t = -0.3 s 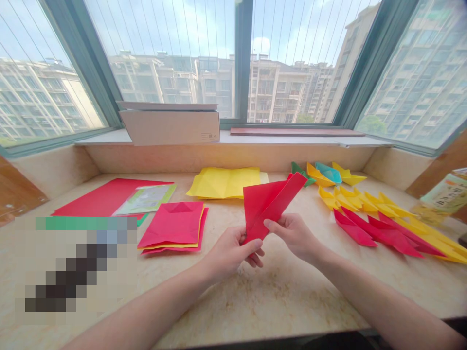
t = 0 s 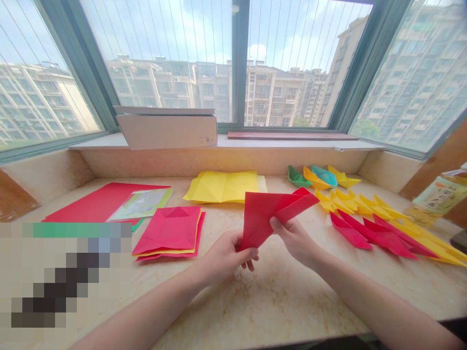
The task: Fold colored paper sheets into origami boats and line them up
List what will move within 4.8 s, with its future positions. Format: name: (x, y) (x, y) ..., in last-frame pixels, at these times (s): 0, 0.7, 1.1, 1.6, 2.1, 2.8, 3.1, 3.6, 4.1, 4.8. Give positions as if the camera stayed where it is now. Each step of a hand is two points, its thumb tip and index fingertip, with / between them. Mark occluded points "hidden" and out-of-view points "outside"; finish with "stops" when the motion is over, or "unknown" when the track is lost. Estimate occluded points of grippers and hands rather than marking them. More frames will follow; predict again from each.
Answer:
partly folded red origami paper: (269, 212) (265, 218) (256, 217) (262, 219) (259, 226) (248, 243) (246, 246) (252, 230) (254, 221) (254, 228)
left hand: (262, 254)/(258, 254) (252, 242)/(246, 257) (228, 220)/(240, 205) (240, 236)/(239, 202) (238, 228)/(241, 213) (245, 235)/(247, 220) (245, 234)/(249, 227) (242, 241)/(248, 222) (233, 228)/(247, 216) (237, 228)/(242, 224)
right hand: (272, 219)/(259, 228) (287, 211)/(276, 226) (290, 209)/(273, 200) (289, 201)/(280, 188) (280, 209)/(280, 202) (262, 231)/(263, 220) (265, 242)/(255, 230) (271, 217)/(265, 219) (270, 218)/(264, 211) (273, 220)/(268, 220)

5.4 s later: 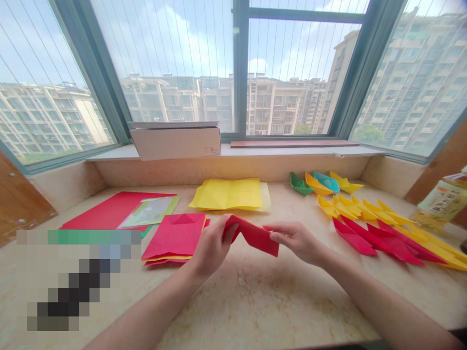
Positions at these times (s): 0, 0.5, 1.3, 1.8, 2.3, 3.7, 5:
partly folded red origami paper: (255, 235) (261, 206) (257, 207) (256, 200) (252, 204) (258, 199) (259, 202)
left hand: (236, 226)/(238, 229) (231, 214)/(222, 202) (239, 231)/(231, 204) (225, 215)/(231, 208) (224, 210)/(227, 207) (229, 215)/(233, 207) (228, 213)/(227, 215)
right hand: (270, 236)/(260, 233) (288, 209)/(280, 209) (285, 209)/(277, 211) (290, 204)/(279, 200) (289, 208)/(276, 210) (293, 206)/(290, 202) (286, 207)/(280, 209)

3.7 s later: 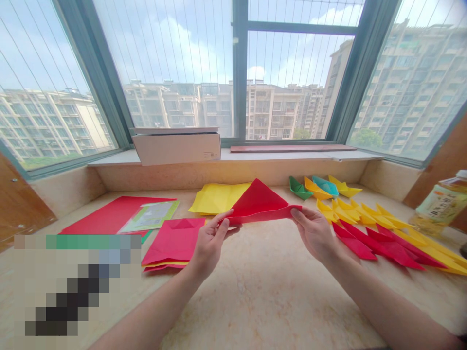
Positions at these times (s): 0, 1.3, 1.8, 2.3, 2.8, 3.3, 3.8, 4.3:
partly folded red origami paper: (258, 204) (258, 206) (262, 208) (262, 228) (269, 235) (273, 225) (263, 221) (260, 221)
left hand: (229, 220)/(233, 212) (228, 218)/(227, 220) (228, 217)/(229, 217) (236, 226)/(235, 229) (254, 251)/(257, 251) (252, 241)/(255, 236) (234, 220)/(225, 221) (228, 217)/(226, 218)
right hand: (292, 210)/(289, 207) (286, 212)/(279, 213) (290, 210)/(286, 212) (290, 214)/(284, 207) (288, 212)/(288, 198) (295, 205)/(296, 199) (291, 209)/(293, 200) (288, 213)/(290, 202)

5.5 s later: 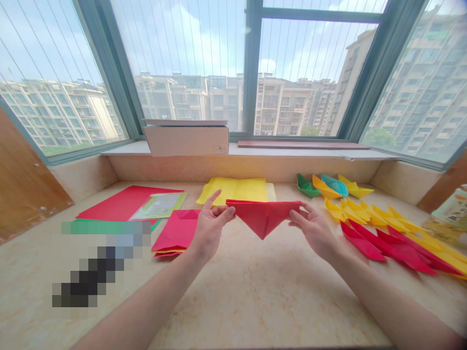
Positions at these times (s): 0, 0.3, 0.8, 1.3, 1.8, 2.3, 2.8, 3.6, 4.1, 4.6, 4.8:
partly folded red origami paper: (263, 216) (269, 216) (283, 223) (285, 232) (280, 240) (285, 240) (282, 238) (274, 225) (278, 228) stops
left hand: (235, 209)/(227, 197) (241, 213)/(236, 213) (257, 235)/(256, 244) (270, 249)/(257, 272) (274, 252)/(271, 256) (271, 253)/(268, 261) (269, 250)/(268, 256) (257, 242)/(256, 246) (258, 244)/(255, 250) (259, 245)/(258, 250) (258, 245)/(259, 249)
right hand: (291, 211)/(291, 205) (294, 208)/(290, 202) (304, 202)/(299, 197) (298, 206)/(290, 207) (290, 214)/(281, 213) (302, 204)/(289, 212) (299, 206)/(292, 196) (296, 212)/(288, 201) (298, 214)/(289, 209) (299, 213)/(299, 199) (297, 212)/(294, 202)

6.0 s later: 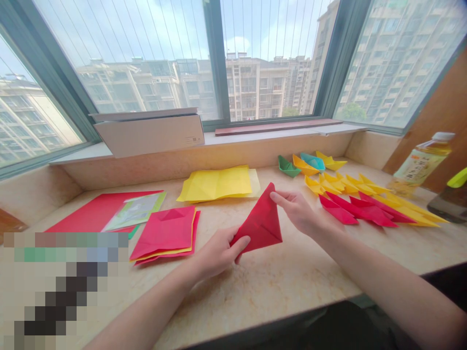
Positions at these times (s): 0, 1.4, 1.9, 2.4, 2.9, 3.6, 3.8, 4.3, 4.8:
partly folded red origami paper: (262, 223) (266, 211) (263, 208) (260, 207) (261, 207) (261, 212) (260, 212) (257, 204) (260, 207)
left hand: (251, 238)/(249, 247) (234, 226)/(241, 215) (232, 219)/(238, 218) (231, 212)/(230, 206) (232, 220)/(233, 215) (230, 225)/(232, 226) (233, 223)/(234, 210) (230, 211)/(233, 213) (233, 218)/(236, 230)
right hand: (272, 194)/(262, 199) (276, 190)/(274, 194) (277, 189)/(274, 194) (279, 186)/(272, 189) (280, 185)/(273, 187) (276, 188)/(270, 192) (277, 187)/(270, 193) (281, 184)/(272, 185) (281, 184)/(273, 186)

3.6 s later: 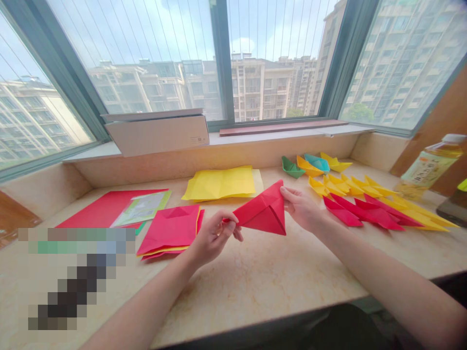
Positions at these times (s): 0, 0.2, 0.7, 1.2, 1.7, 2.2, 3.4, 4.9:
partly folded red origami paper: (265, 211) (263, 211) (261, 203) (264, 206) (265, 216) (262, 223) (260, 207) (244, 205)
left hand: (234, 223)/(236, 225) (237, 221)/(238, 208) (234, 210)/(237, 212) (237, 217)/(239, 228) (242, 236)/(247, 218) (244, 245)/(242, 245) (235, 215)/(237, 223) (242, 214)/(248, 215)
right hand: (280, 188)/(274, 192) (281, 187)/(273, 193) (285, 185)/(275, 185) (285, 184)/(276, 186) (279, 190)/(272, 197) (274, 196)/(270, 208) (282, 187)/(274, 189) (257, 225)/(243, 213)

